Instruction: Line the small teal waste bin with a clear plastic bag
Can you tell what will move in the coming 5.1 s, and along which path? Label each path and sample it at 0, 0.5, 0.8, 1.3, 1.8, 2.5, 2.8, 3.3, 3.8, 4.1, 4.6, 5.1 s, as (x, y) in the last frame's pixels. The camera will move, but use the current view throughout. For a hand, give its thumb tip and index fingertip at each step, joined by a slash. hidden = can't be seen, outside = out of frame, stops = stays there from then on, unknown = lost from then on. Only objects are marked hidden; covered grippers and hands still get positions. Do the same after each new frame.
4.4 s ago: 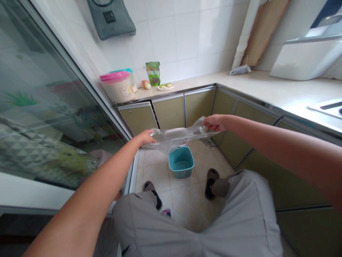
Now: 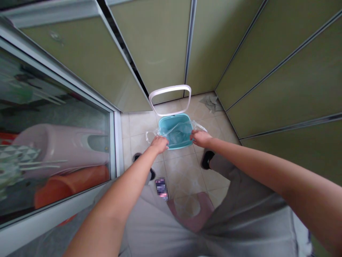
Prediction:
left hand: (168, 148)/(167, 146) (167, 145)/(166, 146) (165, 145)/(164, 147) (162, 151)/(163, 152) (169, 149)/(164, 150) (178, 150)/(179, 148) (175, 151)/(175, 151) (172, 155)/(172, 156) (174, 157)/(174, 157) (177, 157)/(176, 155) (165, 135)/(165, 129) (161, 123)/(160, 128)
right hand: (193, 142)/(191, 141) (195, 139)/(191, 138) (197, 138)/(194, 139) (198, 143)/(197, 144) (196, 145)/(195, 143) (192, 145)/(190, 145) (188, 143)/(187, 141) (178, 132)/(173, 125) (179, 128)/(175, 122) (181, 128)/(177, 122) (188, 127)/(185, 122) (191, 122)/(192, 124)

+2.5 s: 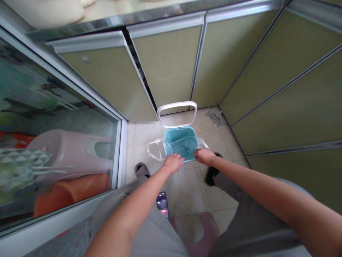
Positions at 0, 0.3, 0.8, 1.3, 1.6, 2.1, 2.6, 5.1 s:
left hand: (182, 163)/(183, 161) (180, 164)/(179, 164) (176, 168)/(176, 169) (178, 170)/(178, 170) (181, 171)/(180, 168) (170, 146)/(170, 140) (167, 134)/(166, 139) (163, 159)/(161, 160)
right hand: (197, 159)/(195, 158) (193, 156)/(192, 154) (183, 144)/(178, 137) (185, 140)/(180, 133) (186, 140)/(183, 134) (194, 140)/(191, 135) (197, 135)/(197, 137) (199, 163)/(199, 165)

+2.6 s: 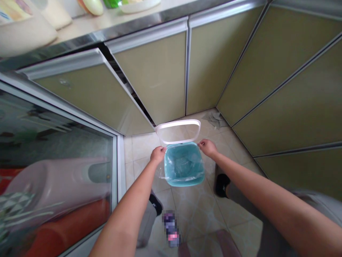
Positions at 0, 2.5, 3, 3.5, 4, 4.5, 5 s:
left hand: (166, 148)/(165, 153) (165, 177)/(162, 178) (167, 179)/(165, 178) (163, 171)/(159, 164) (165, 147)/(168, 147) (167, 148)/(168, 149) (162, 150)/(163, 152)
right hand: (198, 144)/(199, 146) (205, 176)/(205, 179) (199, 176)/(203, 181) unknown

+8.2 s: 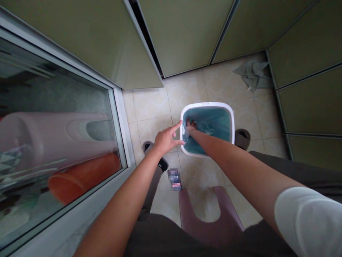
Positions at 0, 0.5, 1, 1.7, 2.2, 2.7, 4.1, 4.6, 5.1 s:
left hand: (183, 143)/(181, 121) (183, 143)/(180, 121) (183, 142)/(180, 121) (183, 143)/(181, 120) (181, 143)/(179, 121) (182, 144)/(180, 121) (187, 147)/(183, 121) (189, 152)/(180, 125) (189, 151)/(180, 128)

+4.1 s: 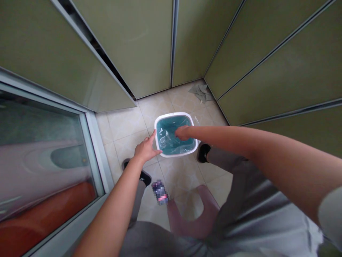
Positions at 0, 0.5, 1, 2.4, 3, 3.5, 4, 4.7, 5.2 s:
left hand: (162, 150)/(154, 130) (163, 154)/(153, 134) (163, 153)/(153, 136) (164, 157)/(160, 148) (163, 156)/(159, 149) (163, 155)/(156, 141) stops

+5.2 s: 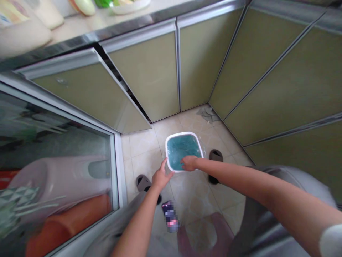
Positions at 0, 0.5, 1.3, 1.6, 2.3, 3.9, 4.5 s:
white hinged rim of the teal bin: (182, 171) (182, 171) (182, 171) (182, 171) (182, 171) (155, 115) (160, 114)
left hand: (173, 171)/(166, 159) (175, 174)/(166, 162) (168, 178)/(162, 167) (158, 202)/(113, 171) (146, 145)/(132, 130) unknown
right hand: (183, 168)/(183, 165) (206, 178)/(199, 163) (200, 177)/(194, 160) (214, 167)/(217, 131) (188, 141)/(185, 127) (173, 123)/(164, 112) (196, 133)/(194, 130)

